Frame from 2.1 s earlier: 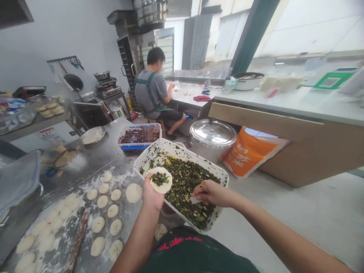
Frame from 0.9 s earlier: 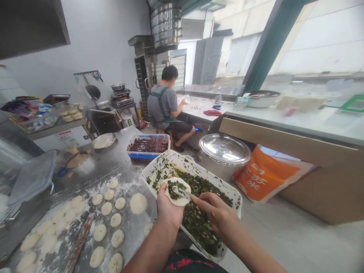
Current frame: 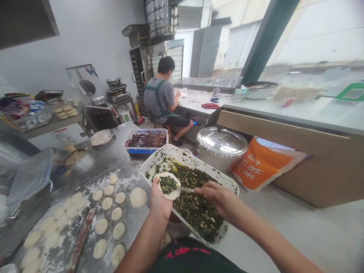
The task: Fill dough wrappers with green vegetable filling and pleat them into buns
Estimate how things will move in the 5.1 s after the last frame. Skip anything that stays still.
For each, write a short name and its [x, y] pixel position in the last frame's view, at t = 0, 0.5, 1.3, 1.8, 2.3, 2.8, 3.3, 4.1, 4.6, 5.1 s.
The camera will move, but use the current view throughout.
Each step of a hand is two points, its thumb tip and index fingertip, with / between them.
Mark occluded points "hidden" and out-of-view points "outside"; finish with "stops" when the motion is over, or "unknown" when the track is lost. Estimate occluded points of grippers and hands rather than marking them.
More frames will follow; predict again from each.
dough wrapper with green filling (bun): [168, 186] [163, 185] [174, 187] [179, 187] [184, 198] [190, 199] [191, 202] [192, 199] [192, 201] [186, 191]
flat metal filling spatula: [188, 190] [194, 208] [189, 188] [187, 191] [215, 190] [244, 189] stops
left hand: [160, 176]/[165, 172] [155, 177]/[159, 172] [166, 176]/[172, 172] [167, 176]/[173, 174] [182, 187]/[184, 183] [190, 188]/[189, 182] [193, 194]/[192, 189] [192, 190]/[190, 182] [194, 196]/[196, 190] [193, 189]/[188, 177]
right hand: [208, 195]/[192, 190] [201, 207]/[194, 211] [209, 199]/[193, 190] [212, 197]/[196, 192] [227, 190]/[227, 193] [193, 187]/[194, 189] [190, 187]/[190, 188] [192, 185]/[192, 188] [192, 189]/[189, 186] [192, 182]/[192, 185]

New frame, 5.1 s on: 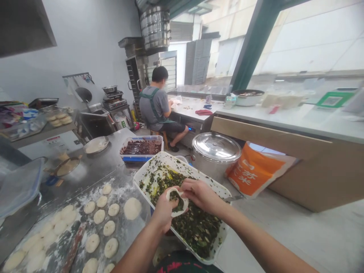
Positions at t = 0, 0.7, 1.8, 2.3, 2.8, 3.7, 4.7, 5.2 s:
left hand: [183, 199]/[179, 187] [179, 202]/[182, 190] [183, 208]/[188, 201] [174, 193]/[176, 184] [182, 200]/[185, 193] [177, 189]/[182, 187] [164, 182]/[180, 189] [163, 183]/[179, 189]

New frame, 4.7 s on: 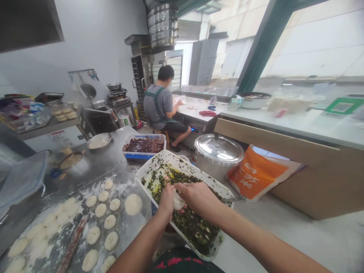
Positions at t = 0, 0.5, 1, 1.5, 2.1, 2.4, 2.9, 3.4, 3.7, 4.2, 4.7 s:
dough wrapper with green filling (bun): [179, 200] [178, 199] [177, 199] [177, 199] [176, 196] [177, 200] [175, 197] [177, 205] [179, 209] [181, 209] [163, 219]
left hand: [168, 179]/[183, 188] [167, 181]/[182, 187] [166, 181]/[181, 187] [166, 181]/[182, 189] [165, 180]/[180, 185] [165, 181]/[185, 192] [165, 180]/[181, 189] [166, 185]/[182, 193] [166, 187]/[186, 197] [166, 190]/[185, 194] [148, 198]/[169, 205]
right hand: [185, 196]/[183, 195] [185, 194]/[185, 195] [184, 198]/[179, 192] [185, 195]/[186, 198] [184, 188]/[185, 195] [185, 192]/[179, 191] [184, 191]/[182, 195] [186, 199]/[185, 203] [187, 202]/[187, 208] [186, 201]/[186, 205] [163, 213]/[166, 215]

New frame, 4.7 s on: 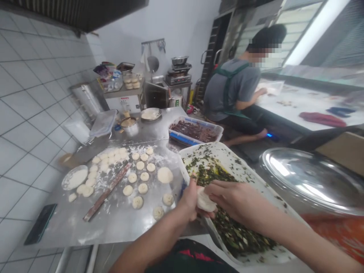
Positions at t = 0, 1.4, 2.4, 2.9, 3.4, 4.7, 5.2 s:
dough wrapper with green filling (bun): [206, 200] [213, 201] [235, 205] [225, 201] [202, 195] [156, 190] [156, 190]
flat metal filling spatula: [316, 249] [316, 249] [316, 249] [316, 249] [316, 249] [316, 249] [291, 235]
left hand: [193, 176]/[215, 193] [210, 180]/[230, 200] [251, 189]/[273, 214] [235, 183]/[254, 203] [201, 178]/[220, 196] [134, 185]/[140, 184] [200, 184]/[206, 182]
right hand: [212, 194]/[213, 198] [236, 203]/[237, 207] [293, 222]/[289, 223] [275, 211]/[273, 216] unknown

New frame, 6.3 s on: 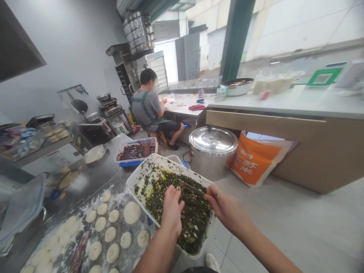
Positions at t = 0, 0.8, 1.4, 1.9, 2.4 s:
flat metal filling spatula: [196, 190] [185, 192] [183, 197] [181, 192] [172, 203]
left hand: [178, 188]/[174, 184] [168, 191]/[152, 173] [164, 192]/[149, 178] [156, 187]/[160, 184] [158, 189]/[156, 184]
right hand: [208, 196]/[208, 199] [197, 200]/[197, 201] [191, 204]/[190, 206] [191, 204]/[189, 203] [187, 209]/[188, 215]

